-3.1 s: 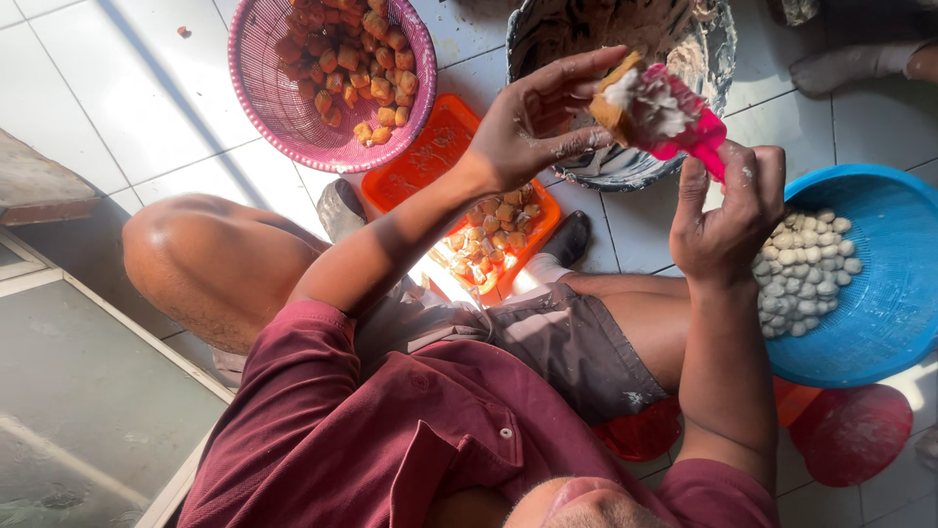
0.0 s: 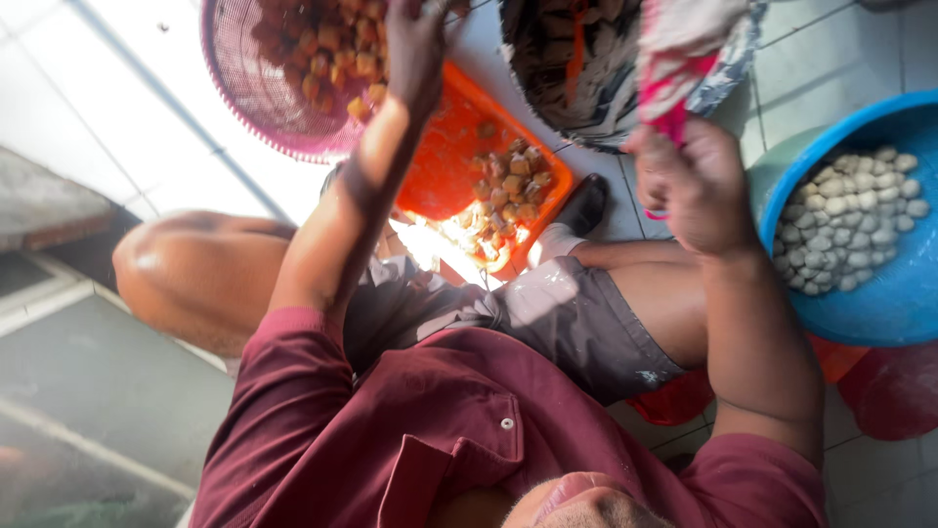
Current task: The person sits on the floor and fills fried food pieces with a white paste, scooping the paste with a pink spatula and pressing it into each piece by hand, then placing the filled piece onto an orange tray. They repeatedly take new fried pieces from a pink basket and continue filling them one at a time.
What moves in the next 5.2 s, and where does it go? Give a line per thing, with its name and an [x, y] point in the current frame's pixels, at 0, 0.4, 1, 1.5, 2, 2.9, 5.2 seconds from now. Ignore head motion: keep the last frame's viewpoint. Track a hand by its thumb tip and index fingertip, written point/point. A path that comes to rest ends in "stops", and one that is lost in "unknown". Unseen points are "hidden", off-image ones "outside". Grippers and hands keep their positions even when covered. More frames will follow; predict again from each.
pink spatula: [674, 81] [678, 98] [687, 99] [695, 87] [620, 96] [636, 94] [671, 110]
fried tofu piece: hidden [606, 131] [607, 143] [614, 146] [582, 98] [540, 60] hidden
left hand: outside [596, 137]/[603, 125] [596, 143]/[603, 133] [595, 146]/[612, 133] [569, 111]/[574, 93] [543, 94]/[530, 45] [471, 17]/[471, 2]
right hand: [645, 135]/[636, 154] [603, 156]/[632, 139] [639, 153]/[634, 146] [641, 145]/[637, 139] [654, 141]/[616, 148] [654, 133]/[650, 125] [655, 146]/[636, 164]

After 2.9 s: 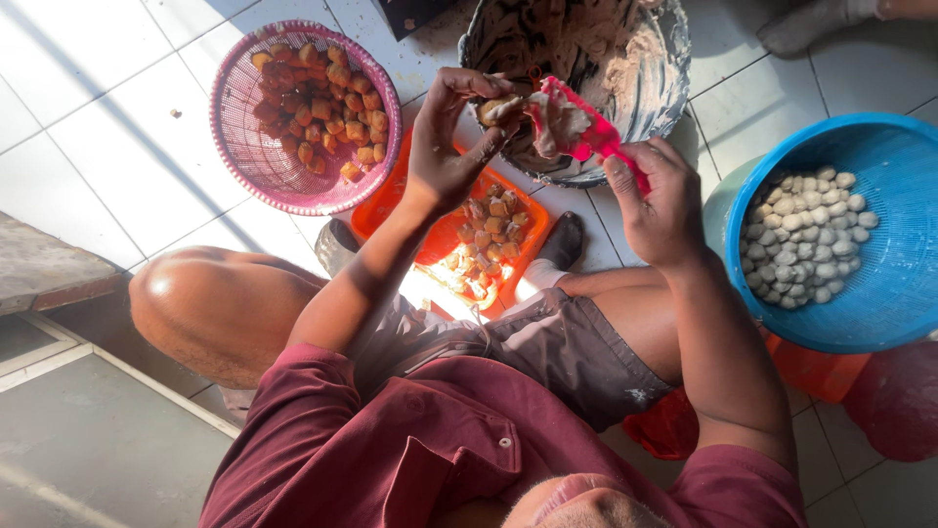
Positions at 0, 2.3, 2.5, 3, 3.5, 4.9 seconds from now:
pink spatula: [586, 129] [620, 142] [615, 118] [596, 155] [610, 146] [579, 137]
fried tofu piece: hidden [456, 105] [549, 152] [556, 194] [567, 181] [527, 138]
left hand: [507, 135]/[491, 95] [443, 84]/[443, 73] [534, 142]/[552, 120] [537, 191]/[544, 178] [548, 192]/[551, 180] [523, 187]/[516, 134]
right hand: [606, 160]/[603, 156] [610, 173]/[597, 191] [576, 176]/[579, 166] [575, 194]/[571, 197] [576, 188]/[581, 187] [594, 169]/[589, 167]

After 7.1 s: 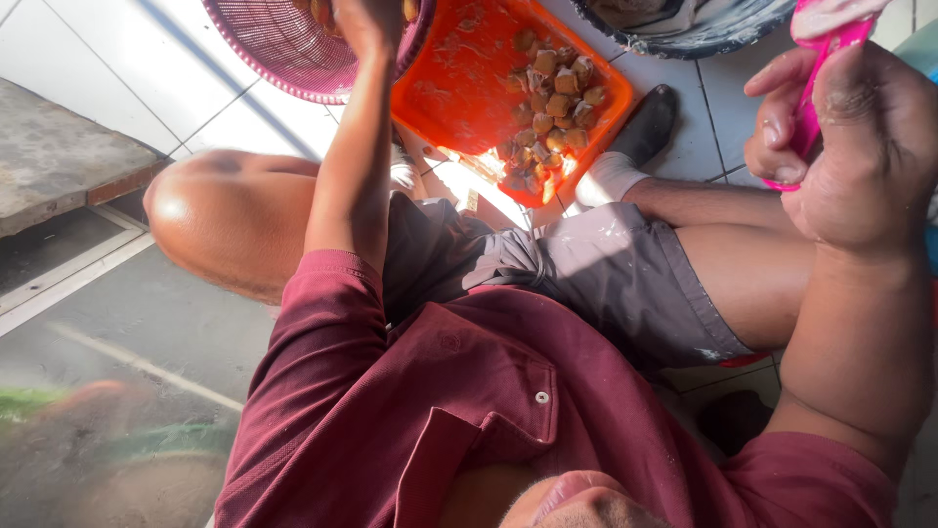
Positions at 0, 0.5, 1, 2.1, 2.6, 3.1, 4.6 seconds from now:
pink spatula: [824, 51] outside outside outside outside outside outside
right hand: [856, 51]/[776, 114] outside outside outside outside outside outside

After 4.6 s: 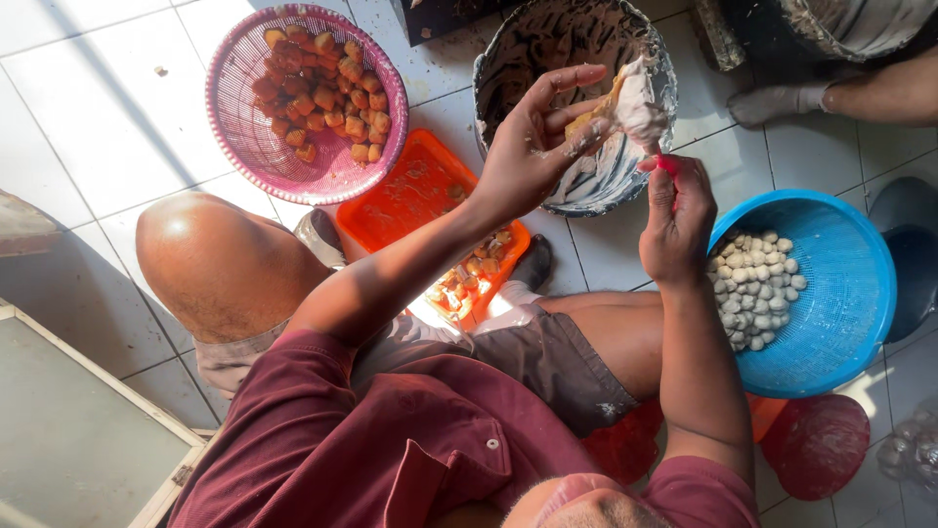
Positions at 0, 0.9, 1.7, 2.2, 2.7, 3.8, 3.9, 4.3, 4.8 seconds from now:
pink spatula: [648, 129] [637, 144] [642, 225] [656, 201] [661, 159] [650, 143] [650, 145] [609, 164] [617, 153]
fried tofu piece: [598, 114] [552, 102] hidden hidden hidden hidden hidden hidden hidden
fried tofu piece: hidden hidden hidden hidden hidden hidden hidden [571, 203] [567, 184]
left hand: [598, 130]/[598, 74] [539, 119]/[551, 80] unknown
right hand: [662, 169]/[647, 168] [640, 179]/[653, 169] [657, 202]/[632, 229] [686, 193]/[656, 228] [682, 179]/[657, 215] [658, 169]/[634, 197] [646, 176]/[628, 198] [576, 213]/[587, 190] [586, 194]/[587, 183]

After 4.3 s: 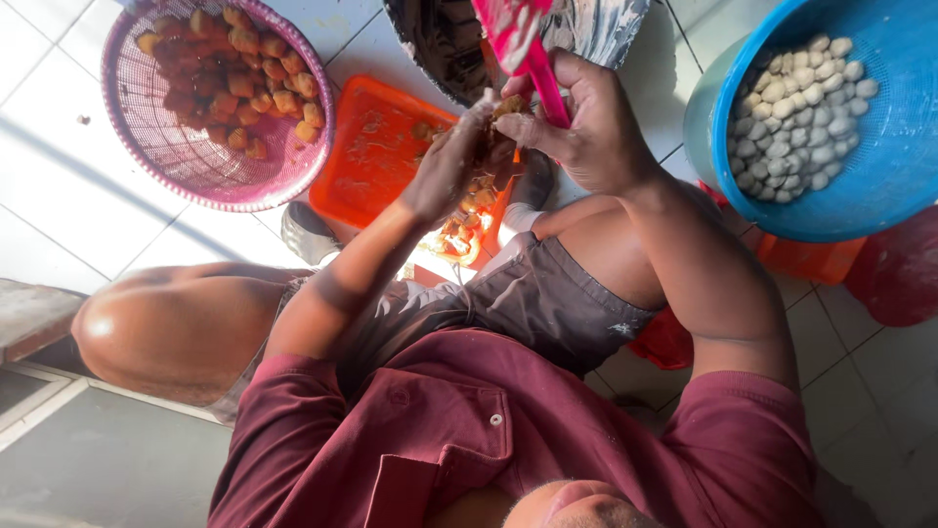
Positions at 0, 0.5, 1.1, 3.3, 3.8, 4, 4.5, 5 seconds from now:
pink spatula: [528, 47] [533, 29] [502, 17] outside outside outside outside [507, 1]
fried tofu piece: [507, 110] [493, 90] [462, 20] hidden hidden hidden hidden hidden
left hand: [479, 103]/[511, 138] [477, 104]/[484, 104] [450, 65]/[456, 18] [234, 63]/[181, 26] [296, 112]/[280, 111] [259, 91]/[250, 84] [494, 93]/[483, 76] [496, 109]/[485, 77]
right hand: [507, 125]/[515, 90] [512, 98]/[514, 80] [535, 59]/[518, 70] [653, 8]/[613, 52] [593, 3]/[561, 25] [603, 17]/[569, 36] [512, 73]/[521, 65] [504, 100]/[509, 77]

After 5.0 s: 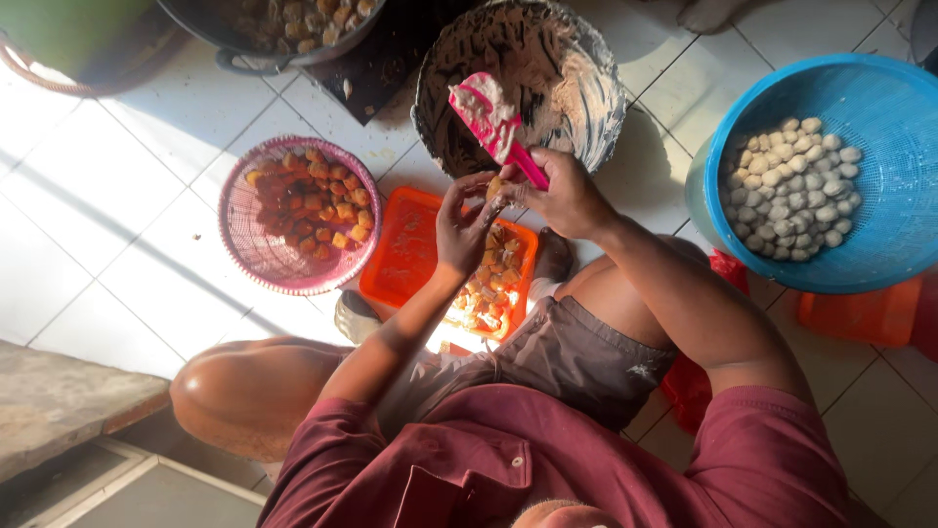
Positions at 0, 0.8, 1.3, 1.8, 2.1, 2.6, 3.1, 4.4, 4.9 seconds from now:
pink spatula: [498, 129] [510, 117] [501, 119] [464, 146] [476, 140] [485, 136] [481, 146] [477, 161] [482, 176]
fried tofu piece: [497, 191] [487, 188] [471, 181] [455, 171] [446, 164] [425, 149] [435, 155] [416, 169] [385, 185]
left hand: [500, 202]/[490, 180] [463, 186]/[473, 181] [467, 187]/[471, 176] [453, 185]/[445, 155] [427, 174]/[436, 148] [422, 175]/[405, 138] [420, 178]/[428, 147] [425, 185]/[398, 133] [404, 200]/[354, 167]
right hand: [504, 194]/[507, 178] [508, 187]/[511, 167] [501, 179]/[501, 173] [497, 177]/[487, 187] [506, 172]/[502, 178] [509, 179]/[491, 173] [508, 171]/[506, 161] [514, 176]/[506, 150] [521, 188]/[524, 179]

